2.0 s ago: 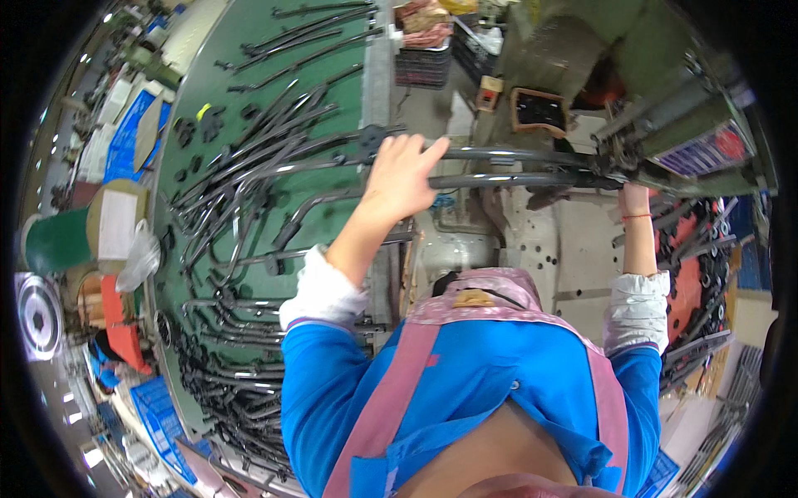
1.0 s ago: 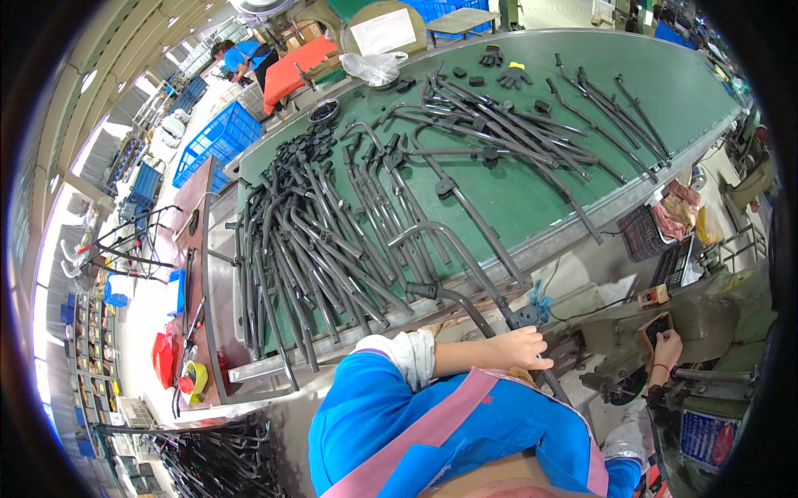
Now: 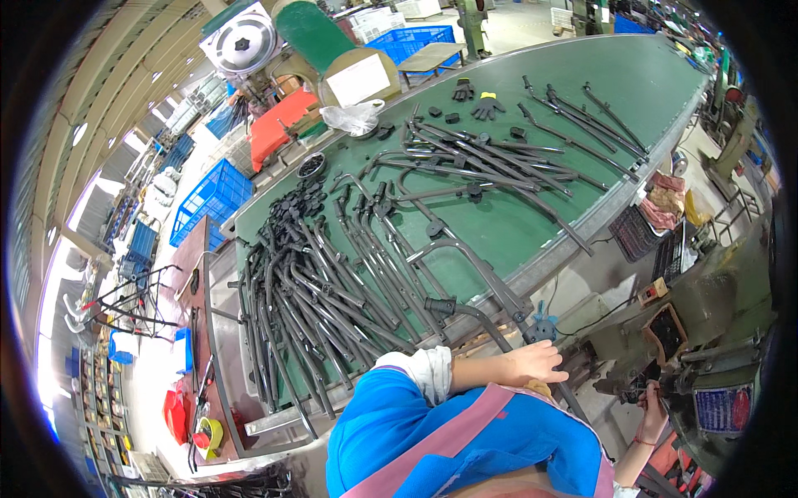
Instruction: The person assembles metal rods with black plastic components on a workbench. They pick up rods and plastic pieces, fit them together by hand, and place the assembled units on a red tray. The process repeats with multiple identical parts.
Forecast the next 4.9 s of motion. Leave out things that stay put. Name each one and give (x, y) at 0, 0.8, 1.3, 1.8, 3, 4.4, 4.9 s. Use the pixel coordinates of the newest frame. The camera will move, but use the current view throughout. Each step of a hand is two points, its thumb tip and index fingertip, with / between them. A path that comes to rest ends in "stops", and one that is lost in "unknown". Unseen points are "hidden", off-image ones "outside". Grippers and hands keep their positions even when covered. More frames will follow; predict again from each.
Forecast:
hinged pair of bent metal tubes: (534, 351) (541, 359) (547, 362) (557, 401) (568, 460) (581, 458) (589, 450)
left hand: (536, 374)/(563, 375) (540, 383)/(561, 378) (544, 376)/(576, 368) (526, 354)/(544, 339) (562, 420)/(576, 422) (570, 421)/(586, 420) (562, 416)/(589, 407)
right hand: (652, 388)/(650, 383) (634, 401)/(637, 397) (560, 425)/(581, 404) (554, 453)/(576, 441) outside unknown

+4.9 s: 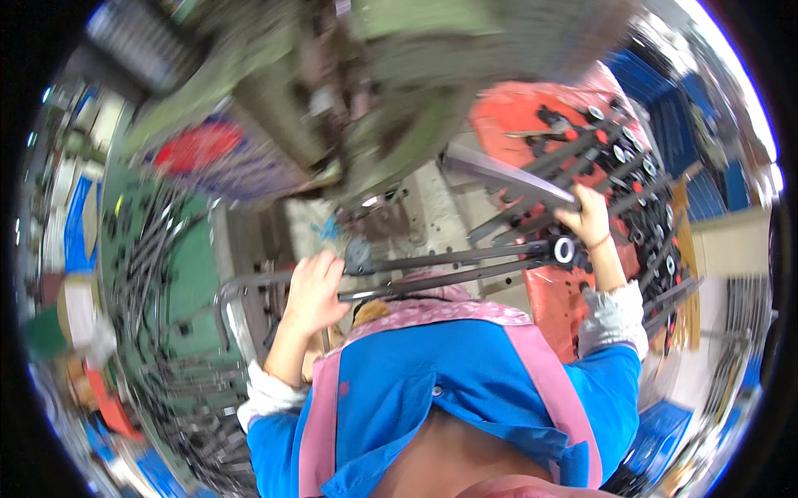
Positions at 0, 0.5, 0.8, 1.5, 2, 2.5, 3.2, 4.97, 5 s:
hinged pair of bent metal tubes: (405, 274) (364, 296) (338, 302) (354, 289) (373, 283) (367, 285) (368, 286) (377, 237) (377, 235)
long curved flat metal bar: (561, 199) (471, 215) (447, 229) (464, 227) (475, 220) (477, 225) (450, 252) (455, 201) (455, 201)
left hand: (342, 299)/(340, 269) (313, 320)/(303, 294) (299, 320)/(285, 301) (314, 279)/(298, 253) (341, 280)/(319, 242) (331, 283)/(315, 249) (321, 284)/(321, 251) (325, 205)/(324, 204) (324, 204)/(323, 202)
right hand: (553, 213)/(569, 196) (470, 225)/(487, 204) (447, 242)/(468, 221) (467, 237)/(485, 220) (480, 231)/(494, 214) (486, 234)/(501, 213) (453, 251)/(461, 249) (459, 201)/(460, 193) (459, 200)/(460, 193)

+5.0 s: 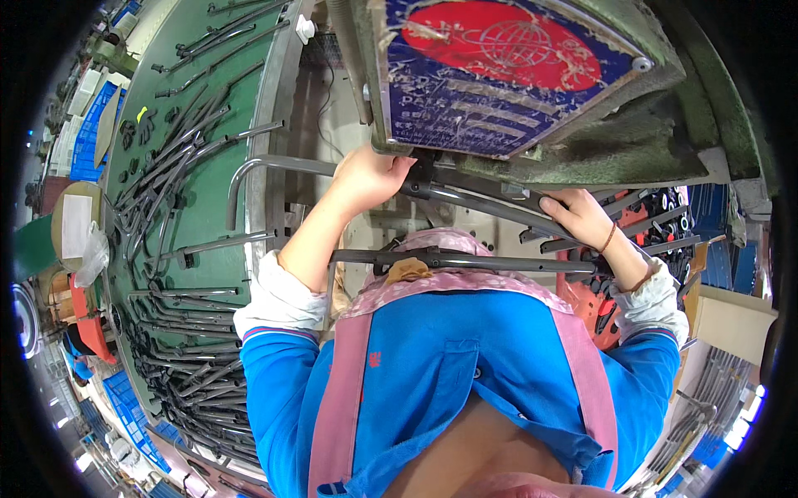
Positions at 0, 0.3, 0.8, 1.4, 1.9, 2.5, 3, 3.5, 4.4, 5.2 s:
hinged pair of bent metal tubes: (455, 212) (458, 212) (458, 213) (455, 213) (451, 219) (447, 216) (442, 216) (436, 261) (482, 303) (491, 299)
long curved flat metal bar: (536, 202) (532, 204) (525, 202) (518, 207) (520, 232) (518, 239) (517, 238) (521, 284) (561, 291) (562, 285)
round black plastic cap: hidden hidden hidden hidden hidden hidden hidden hidden (560, 222) (477, 271)
left hand: (411, 163)/(407, 159) (412, 165)/(415, 150) (413, 160)/(411, 168) (417, 155)/(400, 177) (432, 154)/(413, 169) (360, 221)/(393, 151) (365, 196)/(392, 148) (345, 258)/(380, 194) (452, 288)/(433, 265) (460, 293)/(452, 267)
right hand: (544, 203)/(540, 195) (538, 207)/(535, 204) (534, 225)/(521, 190) (536, 240)/(508, 199) (530, 265)/(505, 217) (527, 273)/(506, 220) (528, 273)/(506, 220) (523, 306)/(501, 253) (557, 232)/(564, 227) (488, 273)/(487, 259)

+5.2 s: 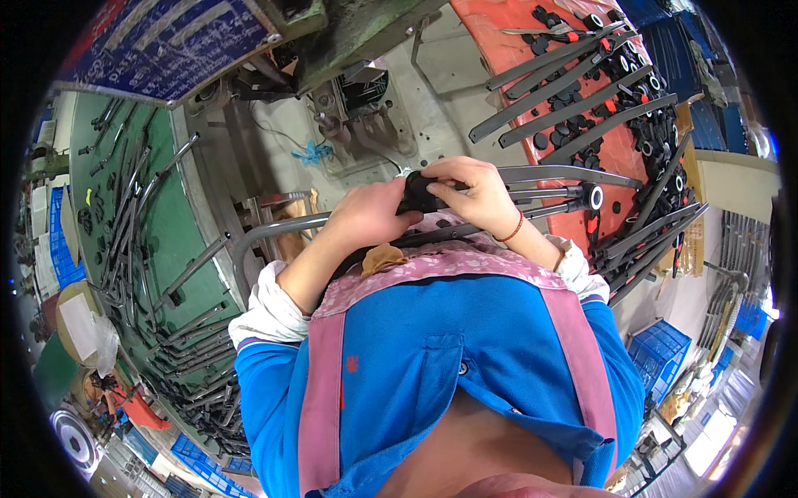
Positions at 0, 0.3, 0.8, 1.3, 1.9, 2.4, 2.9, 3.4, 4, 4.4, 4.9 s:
hinged pair of bent metal tubes: (455, 214) (456, 215) (458, 213) (475, 197) (483, 184) (441, 192) (455, 114) (523, 4) outside hidden hidden
long curved flat metal bar: (530, 173) (531, 173) (533, 173) (546, 174) (550, 169) (543, 155) (555, 67) outside outside hidden hidden
round black plastic cap: (421, 189) (421, 190) (423, 188) (441, 181) (439, 174) (391, 185) (384, 125) (489, 3) outside hidden hidden
left hand: (417, 219)/(400, 195) (417, 216)/(399, 195) (420, 198)/(399, 195) (432, 199)/(411, 201) (430, 191)/(409, 195) (390, 237)/(375, 182) (368, 195)/(360, 141) (491, 41)/(481, 24) (484, 62)/(479, 47) (342, 208)/(338, 197) (278, 284)/(272, 278)
right hand: (435, 187)/(427, 172) (430, 188)/(426, 173) (430, 184)/(436, 175) (449, 176)/(455, 174) (475, 194)/(467, 154) (524, 204)/(499, 148) (532, 111)/(501, 66) (576, 88)/(577, 64) (536, 125)/(535, 117) (370, 57)/(373, 52) (318, 31)/(323, 27)

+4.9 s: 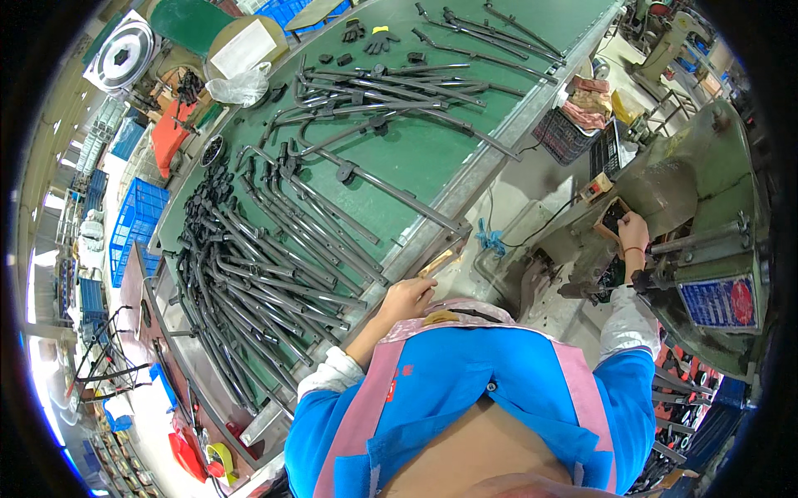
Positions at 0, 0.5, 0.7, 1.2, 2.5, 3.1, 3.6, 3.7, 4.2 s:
bent metal tube with black bracket: (380, 186) (381, 184) (378, 187) (397, 145) (469, 285) (476, 290) (487, 296) (488, 295) (506, 272)
black plastic hinge with white ring: hidden hidden hidden hidden (641, 463) (626, 459) (627, 465) (630, 470) (629, 416)
left hand: (432, 293)/(435, 285) (424, 223)/(430, 216) (410, 214)/(423, 202) (422, 149)/(433, 124) (514, 319)/(512, 312) (523, 327)/(521, 320) (536, 337)/(535, 327) (538, 336)/(539, 326) (565, 325)/(570, 314)
right hand: (620, 219)/(623, 221) (637, 243)/(636, 240) (633, 288)/(634, 283) (618, 300)/(613, 305) (632, 464)/(641, 464) (611, 475)/(626, 474) (624, 464)/(632, 470) (623, 473)/(632, 477) (637, 423)/(641, 402)

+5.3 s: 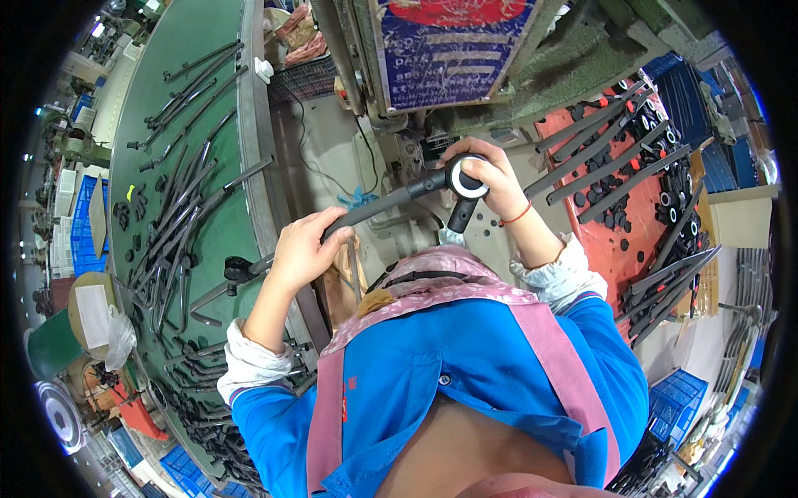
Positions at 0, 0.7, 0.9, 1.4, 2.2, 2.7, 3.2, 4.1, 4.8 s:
bent metal tube with black bracket: (299, 244) (293, 210) (299, 199) (288, 203) (281, 206) (292, 260) (312, 277) (303, 279) (294, 272)
black plastic hinge with white ring: (464, 181) (457, 160) (455, 161) (463, 154) (464, 147) (447, 215) (453, 199) (448, 220) (439, 242)
left hand: (351, 230)/(345, 216) (346, 191)/(332, 204) (351, 185)/(338, 200) (337, 196)/(332, 176) (332, 194)/(328, 172) (344, 255)/(337, 236) (363, 263)/(353, 249) (352, 272)/(343, 256) (347, 273)/(340, 255)
right hand: (466, 165)/(446, 159) (459, 141)/(452, 128) (460, 154)/(450, 137) (481, 148)/(476, 136) (486, 138)/(481, 124) (418, 91)/(417, 88) (394, 96)/(397, 88) (436, 123)/(429, 113) (459, 184)/(461, 181)

